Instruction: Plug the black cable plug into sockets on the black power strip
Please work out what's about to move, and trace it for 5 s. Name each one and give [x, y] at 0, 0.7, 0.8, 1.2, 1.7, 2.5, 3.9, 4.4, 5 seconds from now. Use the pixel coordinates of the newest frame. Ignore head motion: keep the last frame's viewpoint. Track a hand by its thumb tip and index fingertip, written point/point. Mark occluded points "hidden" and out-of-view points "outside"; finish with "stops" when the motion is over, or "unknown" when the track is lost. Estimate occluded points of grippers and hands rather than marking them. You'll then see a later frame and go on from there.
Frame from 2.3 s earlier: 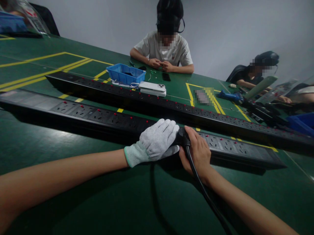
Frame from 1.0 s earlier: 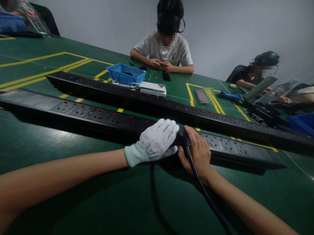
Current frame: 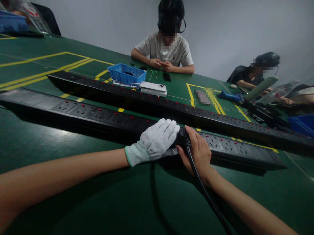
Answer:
left hand: [178, 150]/[178, 128] [180, 153]/[179, 128] [179, 152]/[179, 128] [178, 154]/[178, 129] [177, 156]/[179, 129] [179, 155]/[178, 129] [181, 153]/[179, 128] [181, 157]/[178, 128] [182, 156]/[178, 128]

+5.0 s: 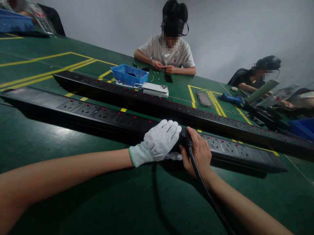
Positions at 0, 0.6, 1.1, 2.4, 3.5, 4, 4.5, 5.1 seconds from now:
left hand: [184, 157]/[181, 129] [183, 157]/[181, 129] [184, 155]/[180, 129] [176, 143]/[182, 130] [177, 144]/[181, 129] stops

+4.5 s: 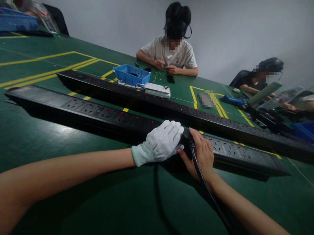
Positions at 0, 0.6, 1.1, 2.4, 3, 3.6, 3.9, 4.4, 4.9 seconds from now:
right hand: [180, 148]/[191, 129] [183, 146]/[190, 129] [185, 145]/[191, 129] [180, 148]/[191, 129] [183, 146]/[191, 129] [186, 145]/[191, 129] stops

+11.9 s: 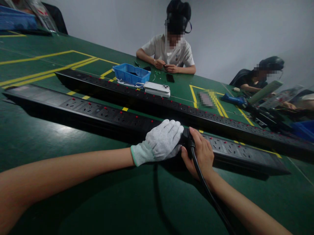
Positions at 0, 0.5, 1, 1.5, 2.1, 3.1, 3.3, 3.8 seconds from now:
left hand: [181, 146]/[182, 129] [181, 146]/[183, 129] [181, 146]/[183, 129] [181, 146]/[183, 129] [181, 145]/[183, 129] [181, 146]/[184, 129] [181, 146]/[183, 129] [169, 144]/[174, 126]
right hand: [184, 146]/[191, 128] [184, 145]/[191, 129] [185, 146]/[191, 129] [185, 146]/[191, 129] [185, 147]/[191, 129] [185, 147]/[191, 129] [186, 146]/[191, 128] [182, 137]/[188, 131]

